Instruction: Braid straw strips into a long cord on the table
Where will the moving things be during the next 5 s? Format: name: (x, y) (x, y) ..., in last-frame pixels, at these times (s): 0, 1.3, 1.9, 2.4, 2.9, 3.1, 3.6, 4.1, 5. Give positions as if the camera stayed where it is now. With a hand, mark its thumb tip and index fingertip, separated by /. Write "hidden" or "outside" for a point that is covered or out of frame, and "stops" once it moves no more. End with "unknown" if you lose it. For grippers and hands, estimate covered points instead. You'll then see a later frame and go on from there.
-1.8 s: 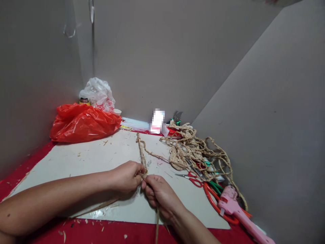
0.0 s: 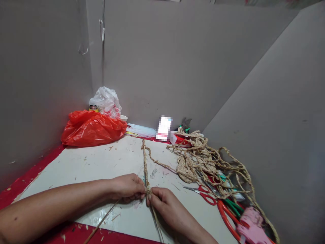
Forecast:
left hand: (148, 192)/(144, 198) (147, 194)/(140, 197) (151, 194)/(149, 201) (149, 194)/(143, 199) (149, 194)/(147, 199) (153, 189)/(148, 198) (141, 195)/(142, 203) (143, 205)/(145, 209) (149, 192)/(148, 205)
right hand: (147, 195)/(149, 206) (143, 201)/(142, 208) (156, 195)/(157, 194) (148, 200)/(153, 214) (150, 197)/(151, 202) (152, 185)/(148, 184) (143, 187)/(151, 205) (141, 192)/(151, 208) (147, 197)/(149, 206)

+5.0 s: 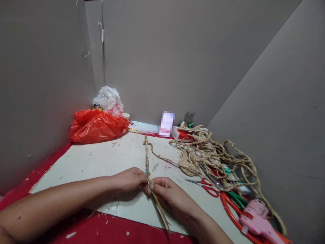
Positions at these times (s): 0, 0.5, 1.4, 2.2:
left hand: (149, 181)/(148, 193) (148, 186)/(147, 193) (154, 185)/(149, 190) (150, 194)/(152, 201)
right hand: (147, 185)/(150, 194) (155, 186)/(157, 198) (147, 179)/(150, 193) (144, 182)/(153, 199)

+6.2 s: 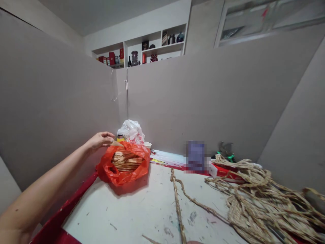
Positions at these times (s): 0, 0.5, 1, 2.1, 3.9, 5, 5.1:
braided straw cord: hidden hidden (179, 209) (180, 201) (181, 208) (178, 205) (178, 204)
wide straw strip: (116, 144) (132, 223) outside outside outside outside outside
left hand: (114, 141)/(114, 137) (130, 185)/(141, 175) (143, 211)/(138, 209) (184, 243)/(177, 235) (121, 155)/(122, 149) (181, 242)/outside outside

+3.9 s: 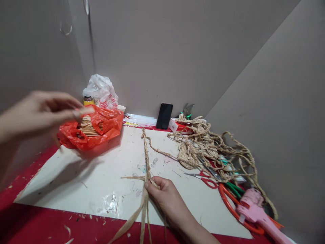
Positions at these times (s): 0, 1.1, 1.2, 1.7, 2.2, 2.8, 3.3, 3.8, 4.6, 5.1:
wide straw strip: (129, 222) (124, 218) (119, 228) (119, 224) (122, 221) (119, 230) hidden hidden hidden hidden
left hand: (78, 118)/(82, 112) (145, 185)/(144, 190) (144, 187)/(145, 193) (142, 183)/(142, 187) (142, 183)/(140, 186) (143, 185)/(143, 192) (143, 195)/(146, 191) (147, 187)/(147, 189) (148, 185)/(145, 192) (147, 185)/(142, 192)
right hand: (143, 182)/(147, 191) (146, 176)/(151, 194) (146, 176)/(150, 193) (145, 179)/(148, 195) (144, 180)/(151, 200) (145, 178)/(151, 198) (143, 182)/(147, 195) (146, 181)/(145, 192) (145, 185)/(145, 195) (150, 189)/(155, 202)

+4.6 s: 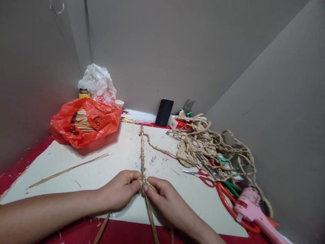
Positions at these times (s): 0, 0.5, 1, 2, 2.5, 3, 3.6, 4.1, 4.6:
braided straw cord: (143, 155) (142, 157) (142, 160) (140, 156) (142, 158) (142, 160) (141, 159) (140, 160) (141, 162)
left hand: (146, 184)/(143, 192) (145, 185)/(139, 192) (145, 187)/(141, 197) (138, 185)/(137, 193) (146, 195)/(145, 199) (137, 182)/(144, 183) (143, 189)/(141, 200) (143, 188)/(137, 196) (146, 193)/(139, 196)
right hand: (143, 184)/(143, 195) (148, 188)/(153, 202) (136, 193)/(132, 206) (138, 180)/(144, 196) (140, 182)/(147, 204) (143, 184)/(142, 192) (140, 192)/(141, 204) (142, 190)/(142, 208) unknown

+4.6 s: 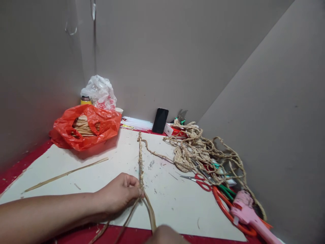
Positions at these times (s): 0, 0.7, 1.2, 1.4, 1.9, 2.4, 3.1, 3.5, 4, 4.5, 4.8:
left hand: (147, 193)/(139, 197) (144, 193)/(142, 204) (148, 204)/(147, 207) (148, 208)/(148, 207) (144, 192)/(142, 202) (141, 192)/(141, 200) (145, 195)/(141, 207) (149, 199)/(142, 204) (150, 197)/(146, 209) (149, 203)/(149, 212) (149, 209)/(150, 207)

